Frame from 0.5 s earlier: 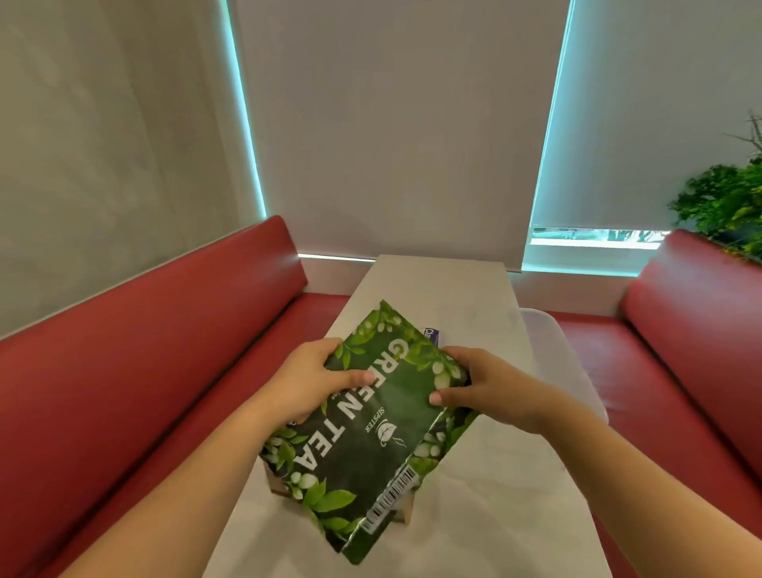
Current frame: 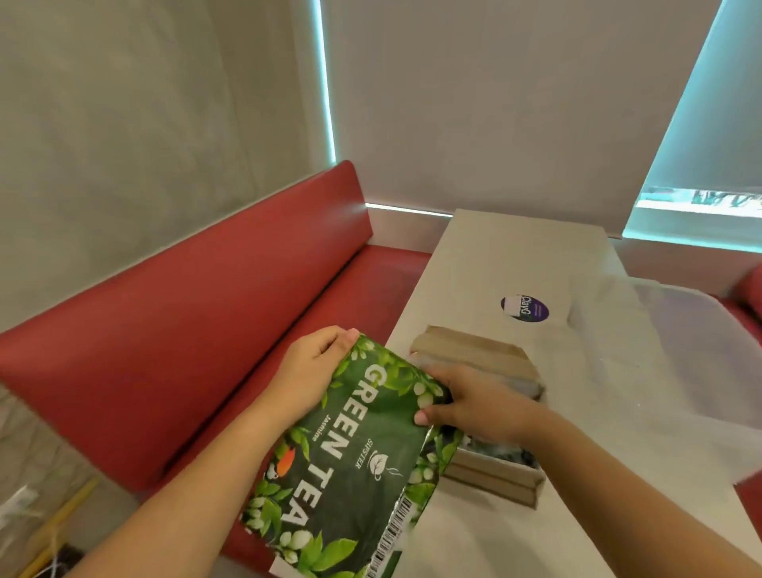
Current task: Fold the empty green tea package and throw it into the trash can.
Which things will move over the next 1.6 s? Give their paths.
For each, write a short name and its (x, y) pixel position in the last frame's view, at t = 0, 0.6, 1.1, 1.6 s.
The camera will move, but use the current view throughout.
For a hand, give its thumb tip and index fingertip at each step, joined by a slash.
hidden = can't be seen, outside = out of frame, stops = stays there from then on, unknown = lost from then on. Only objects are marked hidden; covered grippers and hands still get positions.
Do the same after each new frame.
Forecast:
green tea package: (351, 459) (170, 552) outside outside
left hand: (356, 329)/(357, 357) (211, 475)/(214, 462) outside outside
right hand: (414, 415)/(407, 395) (216, 504)/(227, 492) outside outside

